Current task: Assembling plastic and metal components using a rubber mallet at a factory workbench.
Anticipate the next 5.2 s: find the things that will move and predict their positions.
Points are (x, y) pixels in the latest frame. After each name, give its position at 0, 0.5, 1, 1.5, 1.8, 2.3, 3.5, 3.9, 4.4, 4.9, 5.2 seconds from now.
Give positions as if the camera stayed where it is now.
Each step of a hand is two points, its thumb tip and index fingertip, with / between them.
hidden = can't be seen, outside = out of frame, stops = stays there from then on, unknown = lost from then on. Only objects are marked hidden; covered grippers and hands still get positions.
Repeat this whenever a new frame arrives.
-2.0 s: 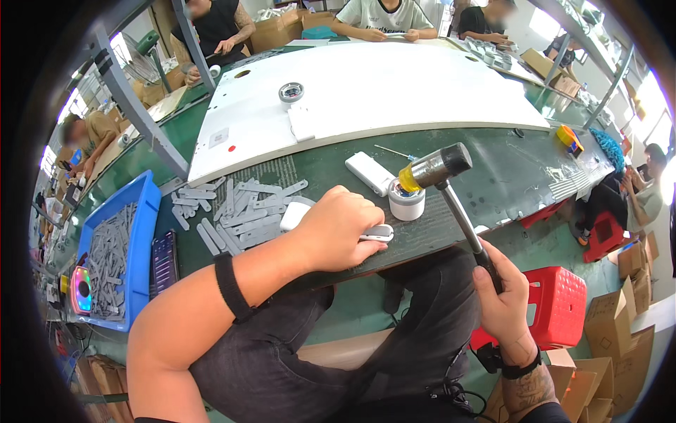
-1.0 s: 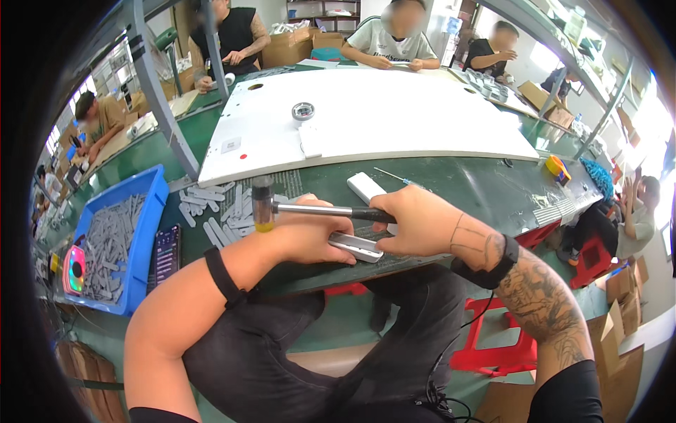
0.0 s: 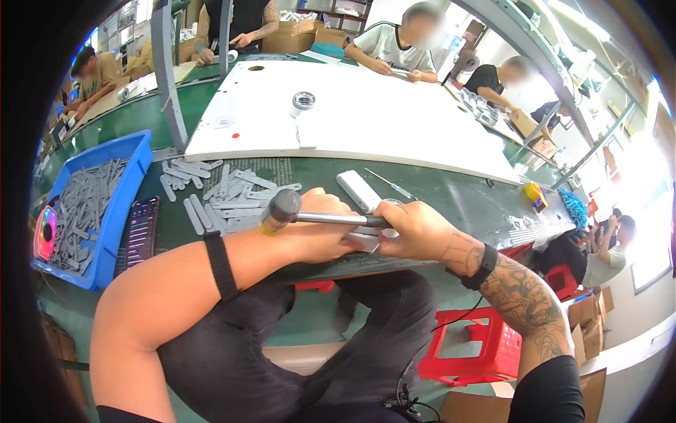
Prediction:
rubber mallet with yellow and black head: (317, 218) (308, 220) (368, 200) (388, 248) (393, 245) (388, 237) (410, 207) (334, 229) (359, 220) (462, 236) (444, 257)
white handheld fan: (357, 239) (342, 245) (340, 241) (337, 241) (340, 242) (338, 240) (326, 222) (322, 220) (309, 213) (385, 93) (416, 81)
left hand: (355, 250)/(342, 235) (347, 257)/(343, 240) (345, 253)/(338, 239) (345, 252)/(337, 238) (345, 254)/(337, 240) (345, 254)/(342, 237) (298, 263)/(278, 247) (293, 248)/(279, 233) (279, 229)/(269, 220) (353, 92)/(351, 92) (353, 132)/(350, 115)
right hand: (382, 240)/(380, 220) (364, 260)/(369, 242) (391, 258)/(400, 253) (433, 296)/(426, 267) (442, 294)/(439, 263) (422, 297)/(417, 267) (427, 268)/(430, 236) (398, 262)/(377, 229) (403, 273)/(396, 236) (459, 291)/(468, 266) (449, 304)/(455, 283)

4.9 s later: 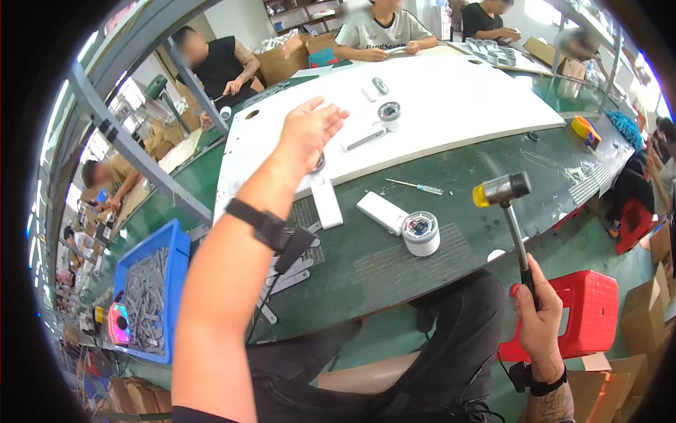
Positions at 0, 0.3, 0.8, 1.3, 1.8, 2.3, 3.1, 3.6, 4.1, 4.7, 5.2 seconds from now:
rubber mallet with yellow and black head: (512, 222) (499, 249) (496, 236) (491, 241) (486, 253) (428, 251) (364, 256) (341, 247) (326, 275) (330, 252) (500, 195)
white handheld fan: (375, 89) (402, 59) hidden hidden hidden hidden hidden hidden hidden hidden hidden
white handheld fan: (376, 127) (379, 124) (370, 165) (339, 273) (339, 273) (342, 270) (345, 270) (342, 269) (343, 267) (346, 264) (364, 198)
gray plastic strip: hidden hidden hidden (319, 225) (299, 233) (326, 267) (320, 271) (321, 272) (322, 273) (322, 271) hidden
left hand: (336, 107)/(337, 106) (364, 141)/(355, 125) (343, 185)/(336, 157) (320, 245)/(315, 235) (310, 230)/(305, 227) (329, 267)/(328, 260) (335, 273)/(326, 268) (318, 292)/(305, 279) (320, 290)/(306, 278) (322, 293)/(307, 277) (321, 213)/(317, 218)
right hand: (519, 290)/(526, 256) (512, 303)/(517, 276) (504, 297)/(510, 267) (497, 306)/(504, 274) (496, 312)/(501, 283) (467, 313)/(467, 278) (436, 291)/(414, 260) (420, 294)/(388, 265) (403, 299)/(370, 274) (409, 295)/(377, 264) (514, 282)/(518, 243)

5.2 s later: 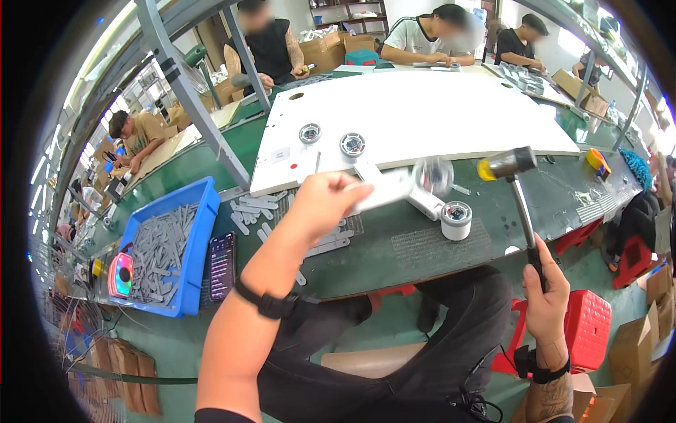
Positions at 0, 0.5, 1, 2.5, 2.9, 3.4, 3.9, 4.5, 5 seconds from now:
rubber mallet with yellow and black head: (520, 196) (520, 225) (501, 227) (477, 243) (477, 242) (434, 235) (431, 231) (406, 250) (412, 224)
white handheld fan: (401, 184) (437, 74) hidden hidden hidden hidden hidden hidden hidden
white handheld fan: (360, 161) (355, 165) (374, 237) (375, 251) (375, 251) (379, 249) stops
gray plastic strip: hidden hidden hidden (271, 233) (293, 216) (360, 244) (363, 246) (359, 248) (357, 249)
left hand: (366, 187)/(360, 193) (370, 178)/(340, 169) (349, 245)/(348, 224) (268, 237)/(258, 241) (293, 223)/(295, 217) (365, 247)/(368, 238) (366, 246)/(365, 238) (365, 253)/(363, 243) (367, 255)/(359, 251)
right hand: (526, 270)/(531, 238) (525, 286)/(532, 258) (509, 284)/(515, 257) (489, 299)/(493, 271) (490, 298)/(495, 271) (471, 294)/(470, 261) (469, 289)/(468, 256) (461, 294)/(452, 261) (466, 275)/(454, 242)

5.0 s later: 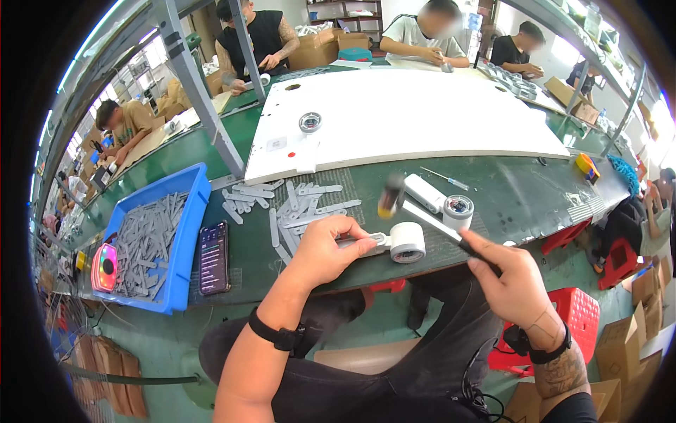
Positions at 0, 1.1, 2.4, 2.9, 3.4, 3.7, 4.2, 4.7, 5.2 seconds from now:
rubber mallet with yellow and black head: (420, 215) (366, 222) (497, 235) (508, 210) (503, 226) (500, 224) (481, 218) (432, 206) (428, 184)
white handheld fan: (387, 243) (380, 243) (470, 72) hidden hidden hidden hidden hidden hidden
white handheld fan: (307, 140) (307, 140) (296, 141) (381, 235) (378, 237) (378, 237) (381, 233) stops
gray plastic strip: hidden hidden hidden hidden (320, 181) (350, 198) (369, 237) stops
left hand: (371, 246)/(363, 242) (357, 262)/(337, 249) (303, 152)/(280, 152) (373, 250)/(367, 227) (318, 187)/(316, 183) (350, 210)/(354, 201) (373, 235)/(368, 228) (372, 237)/(366, 231) (377, 242)/(368, 239)
right hand: (473, 265)/(462, 234) (431, 278)/(413, 247) (510, 288)/(513, 261) (514, 273)/(518, 247) (510, 284)/(513, 259) (508, 282)/(511, 256) (497, 279)/(499, 250) (475, 260)/(470, 228) (477, 252)/(464, 222)

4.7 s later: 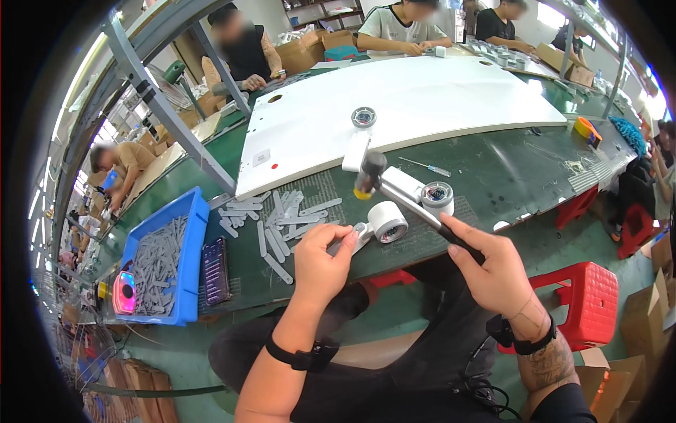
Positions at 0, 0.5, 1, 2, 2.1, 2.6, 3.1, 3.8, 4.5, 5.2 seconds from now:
rubber mallet with yellow and black head: (401, 198) (394, 177) (372, 242) (364, 243) (366, 222) (480, 187) (536, 212) (508, 201) (482, 204) (383, 192)
white handheld fan: (369, 231) (374, 231) (376, 232) (378, 230) (377, 226) (384, 196) (404, 71) hidden hidden hidden
white handheld fan: (359, 137) (359, 137) (359, 137) (359, 137) (359, 137) (359, 137) (358, 135) (353, 226) (353, 226) (361, 226)
gray plastic strip: (350, 236) (351, 238) (346, 246) (351, 242) (352, 239) (357, 196) hidden hidden hidden hidden
gray plastic strip: hidden hidden hidden hidden hidden hidden hidden (307, 193) (330, 221) (340, 232)
left hand: (353, 235)/(348, 230) (359, 240)/(351, 238) (348, 263)/(330, 253) (351, 263)/(332, 255) (351, 262)/(333, 254) (354, 206)/(345, 211) (350, 148)/(331, 144) (316, 196)/(313, 189) (333, 227)/(334, 214) (345, 232)/(342, 222)
right hand: (455, 249)/(446, 215) (455, 240)/(436, 210) (445, 265)/(420, 233) (434, 270)/(408, 243) (430, 272)/(406, 244) (507, 257)/(505, 222) (539, 275)/(544, 247) (518, 269)/(521, 240) (498, 270)/(499, 241) (440, 244)/(430, 208)

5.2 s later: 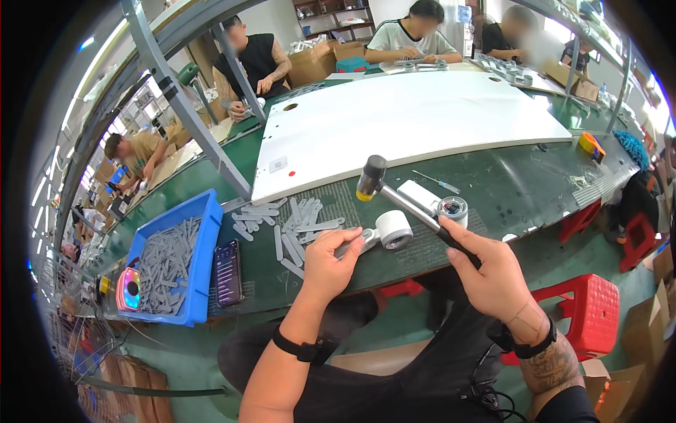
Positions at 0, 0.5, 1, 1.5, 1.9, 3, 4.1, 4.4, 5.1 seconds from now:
rubber mallet with yellow and black head: (401, 203) (394, 231) (400, 204) (386, 235) (378, 238) (360, 249) (517, 211) (518, 223) (487, 228)
white handheld fan: (375, 236) (376, 238) (374, 238) (378, 238) (370, 238) (371, 236) (380, 118) (409, 80) hidden
white handheld fan: (435, 205) (435, 205) (435, 205) (435, 205) (435, 205) (435, 205) (435, 205) (429, 215) (378, 240)
left hand: (360, 241)/(357, 231) (366, 242)/(357, 241) (354, 254)/(337, 243) (356, 260)/(341, 249) (351, 263)/(335, 254) (354, 264)/(337, 255) (366, 150)/(362, 149) (413, 221)/(411, 202) (331, 228)/(327, 226)
right hand: (454, 253)/(445, 219) (451, 262)/(435, 236) (458, 249)/(442, 217) (450, 258)/(429, 228) (440, 268)/(420, 240) (425, 271)/(399, 247) (528, 277)/(533, 247) (525, 284)/(529, 257) (504, 287)/(506, 258)

